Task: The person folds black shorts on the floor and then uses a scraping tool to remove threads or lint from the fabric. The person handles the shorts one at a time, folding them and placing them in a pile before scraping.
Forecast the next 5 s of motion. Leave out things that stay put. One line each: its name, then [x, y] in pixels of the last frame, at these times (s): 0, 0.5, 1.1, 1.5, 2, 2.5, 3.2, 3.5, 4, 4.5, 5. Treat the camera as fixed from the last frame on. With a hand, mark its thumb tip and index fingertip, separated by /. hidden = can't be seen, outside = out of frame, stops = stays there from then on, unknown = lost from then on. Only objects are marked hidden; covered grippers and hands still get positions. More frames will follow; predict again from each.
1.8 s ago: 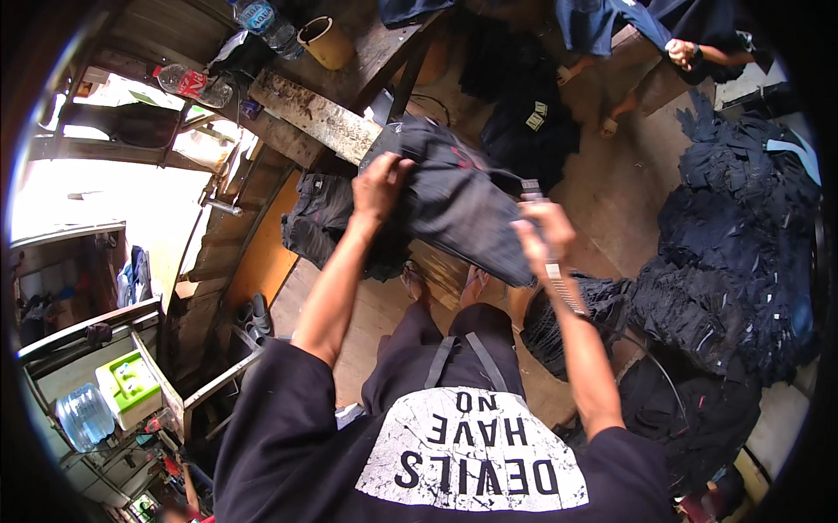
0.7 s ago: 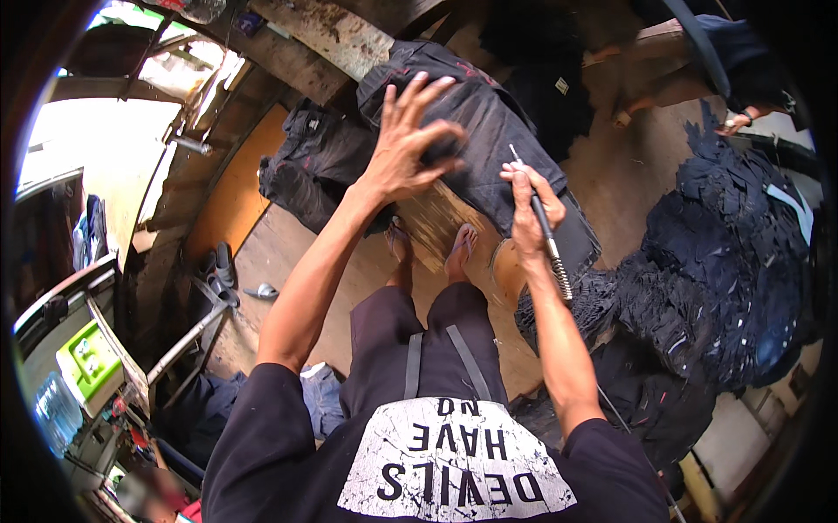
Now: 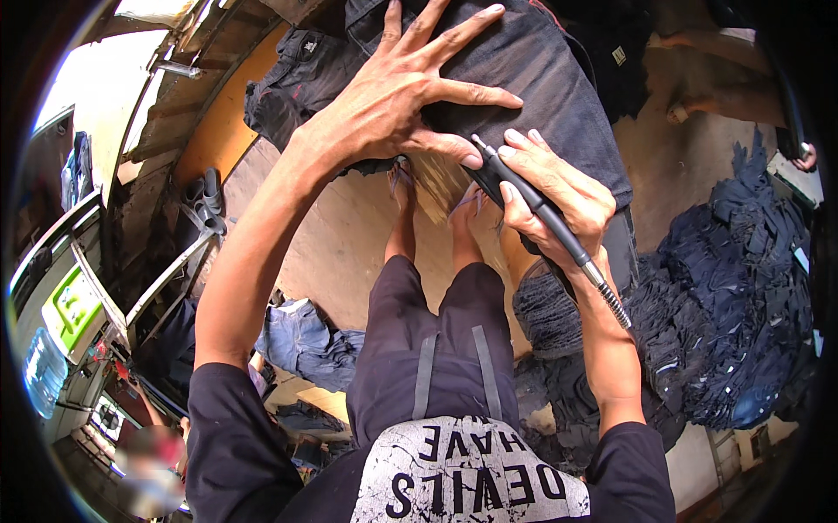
pen-shaped rotary scraping tool: [543, 216] [553, 221] [571, 222] [546, 212] [551, 220] [551, 225] [626, 222] [631, 260] [633, 364] [590, 381] [548, 412]
black denim shorts: [524, 98] [534, 106] [535, 106] [528, 96] [532, 108] [523, 108] [509, 108] [527, 106] [604, 301] [419, 231] [290, 109]
left hand: [472, 162]/[514, 98] [472, 166]/[512, 101] [483, 167]/[517, 101] [475, 164]/[530, 89] [477, 165]/[533, 93] unknown
right hand: [509, 180]/[508, 154] [523, 183]/[522, 155] [546, 183]/[545, 149] [518, 172]/[521, 143] [525, 182]/[525, 151] [523, 189]/[524, 160] [617, 189]/[613, 156] [626, 204]/[643, 203] [648, 328]/[653, 327] [603, 345]/[611, 345] [566, 368]/[575, 368]

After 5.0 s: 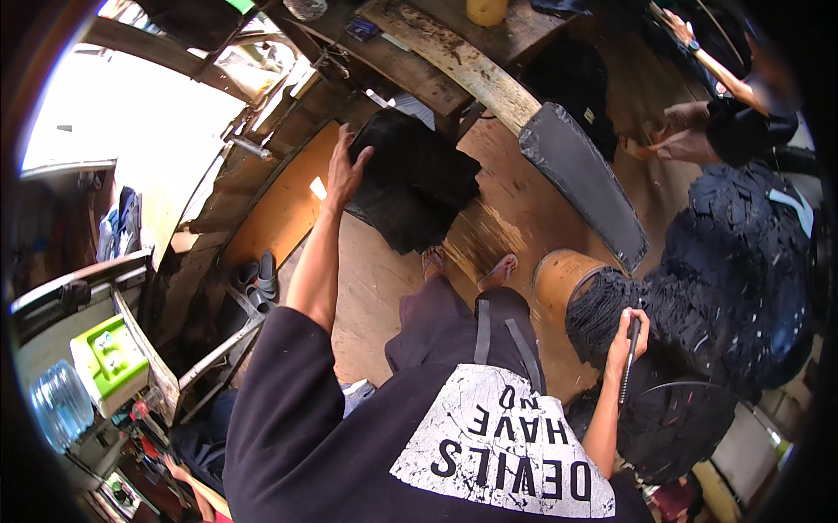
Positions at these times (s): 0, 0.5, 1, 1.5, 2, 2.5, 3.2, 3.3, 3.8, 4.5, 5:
pen-shaped rotary scraping tool: [630, 350] [625, 367] [630, 348] [644, 285] [640, 247] [631, 230] [644, 224] [641, 227] [617, 208] stops
black denim shorts: [409, 177] [396, 160] stops
black denim shorts: [605, 314] [605, 314] [624, 309] [627, 288] [582, 192] [559, 188] [560, 178] [566, 178] [562, 190] stops
left hand: [374, 152]/[354, 137] [434, 284]/[430, 271] [609, 300]/[623, 287] [624, 216]/[639, 231] [581, 202]/[569, 133] [609, 171]/[590, 170] [559, 187]/[568, 167] [559, 184]/[566, 166] [571, 192]/[594, 159] unknown
right hand: [628, 312]/[634, 311] [633, 342]/[637, 346] [630, 328]/[642, 329] [634, 271]/[656, 265] [628, 220]/[640, 213] [612, 201]/[636, 196] [635, 194]/[633, 186] [631, 202]/[630, 191] [598, 190]/[600, 178] [593, 189]/[595, 175] [601, 189]/[602, 175]

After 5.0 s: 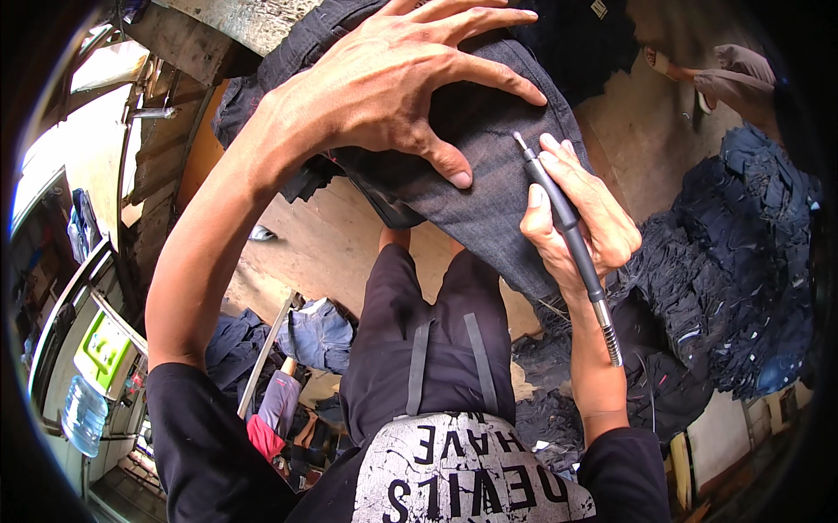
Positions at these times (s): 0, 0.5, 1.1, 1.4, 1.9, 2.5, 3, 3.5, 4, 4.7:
pen-shaped rotary scraping tool: [570, 231] [561, 212] [569, 226] [566, 230] [568, 244] [626, 297] [677, 326] [516, 252] [542, 256] [560, 257]
black denim shorts: [484, 150] [480, 146] [483, 152] [483, 154] [489, 157] [455, 143] [617, 266] [482, 134] [488, 141] [457, 126]
left hand: [466, 172]/[544, 97] [465, 171]/[546, 93] [464, 172]/[544, 91] [465, 173]/[544, 92] [463, 179]/[540, 95] [320, 102]/[289, 48] [559, 234]/[550, 215] [391, 84]/outside [413, 122]/[401, 59] [428, 178]/[442, 112]
right hand: [541, 183]/[548, 152] [525, 162]/[536, 129] [540, 179]/[542, 143] [540, 188]/[542, 153] [541, 199]/[540, 165] [610, 242]/[640, 234] [690, 290]/[698, 287] [492, 225]/[513, 211] [480, 214]/[552, 195] [521, 201]/[528, 177]

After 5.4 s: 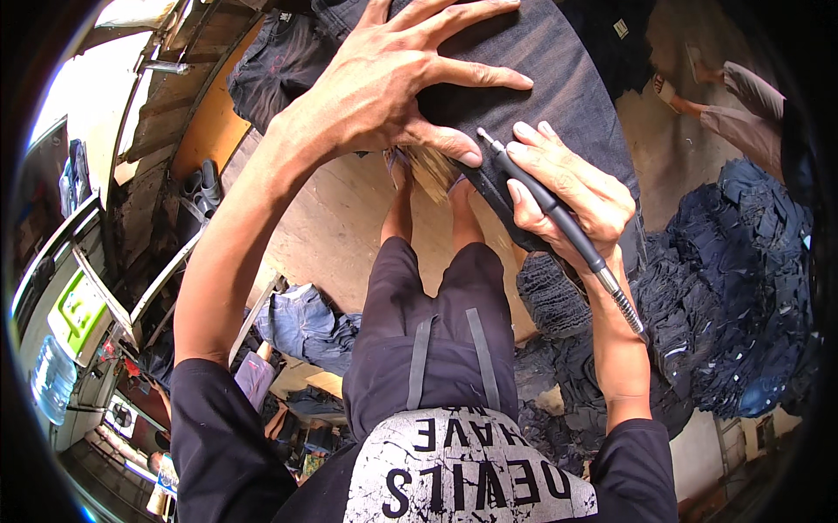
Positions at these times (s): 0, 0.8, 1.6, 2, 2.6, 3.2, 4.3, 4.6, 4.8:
pen-shaped rotary scraping tool: [558, 217] [576, 223] [562, 204] [566, 215] [565, 224] [650, 295] [560, 366] [542, 365] [535, 382]
black denim shorts: [530, 98] [532, 110] [533, 107] hidden hidden [506, 97] [496, 219] [375, 149] [355, 133]
right hand: [517, 175]/[516, 147] [546, 183]/[544, 152] [534, 167]/[533, 129] [542, 178]/[539, 142] [539, 188]/[536, 154] [658, 237]/[653, 209] [572, 332]/[585, 332] [546, 326]/[559, 324] [542, 338]/[555, 336]

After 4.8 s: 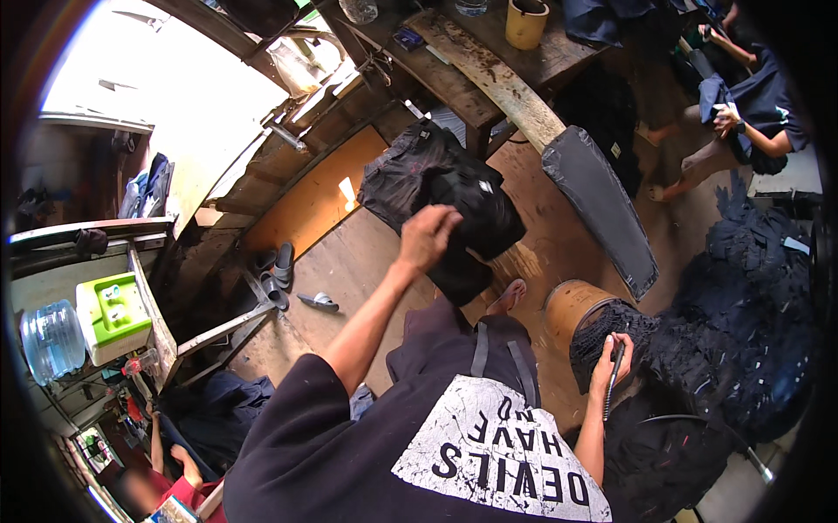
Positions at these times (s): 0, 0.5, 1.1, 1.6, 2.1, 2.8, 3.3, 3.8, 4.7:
pen-shaped rotary scraping tool: [614, 373] [576, 380] [622, 374] [644, 358] [606, 263] [636, 251] [632, 228] [640, 241] [625, 225]
black denim shorts: [469, 229] [435, 189] [432, 165] stops
black denim shorts: [609, 343] [609, 343] [611, 339] [627, 335] [588, 239] [570, 223] [576, 210] stops
left hand: [459, 219]/[455, 213] [407, 212]/[391, 190] [526, 293]/[538, 282] [647, 322]/[670, 308] [601, 185]/[621, 199] [602, 204]/[564, 170] [580, 173]/[575, 129] [581, 201]/[589, 183] [591, 208]/[612, 177]
right hand: [611, 338]/[619, 334] [573, 353]/[579, 349] [623, 352]/[635, 362] [643, 350]/[657, 349] [601, 257]/[622, 245] [623, 228]/[642, 226] [612, 203]/[639, 200] [629, 218]/[631, 208] [607, 213]/[609, 196]

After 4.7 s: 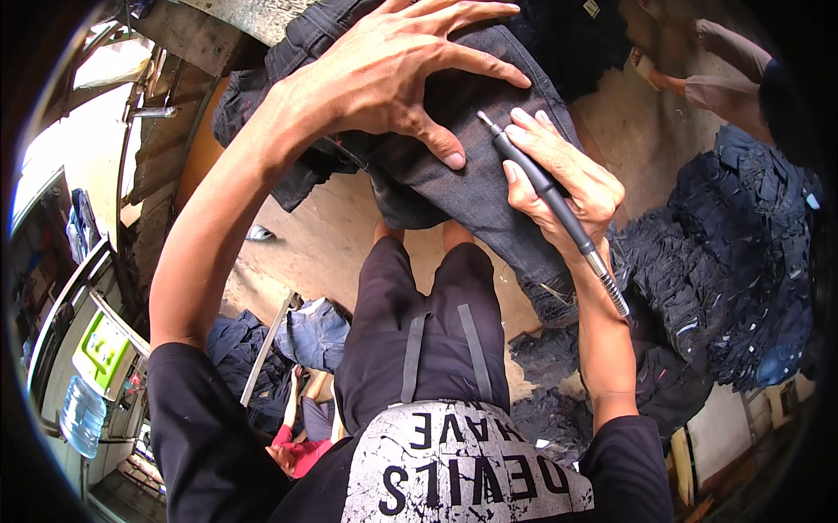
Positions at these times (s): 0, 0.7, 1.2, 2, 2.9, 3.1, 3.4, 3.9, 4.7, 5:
pen-shaped rotary scraping tool: [550, 199] [565, 204] [559, 189] [565, 202] [594, 210] [650, 249] [614, 256] [658, 322] [552, 226] [514, 212]
black denim shorts: [471, 137] [487, 136] [481, 133] hidden [479, 141] [456, 118] [460, 115] [612, 267] [496, 130] [471, 110]
right hand: [511, 162]/[514, 130] [535, 162]/[540, 131] [529, 148]/[534, 116] [537, 164]/[535, 128] [577, 159]/[575, 122] [650, 201]/[645, 173] [585, 215]/[616, 212] [676, 287]/[677, 288] [498, 204]/[541, 185] [441, 187]/[503, 164]

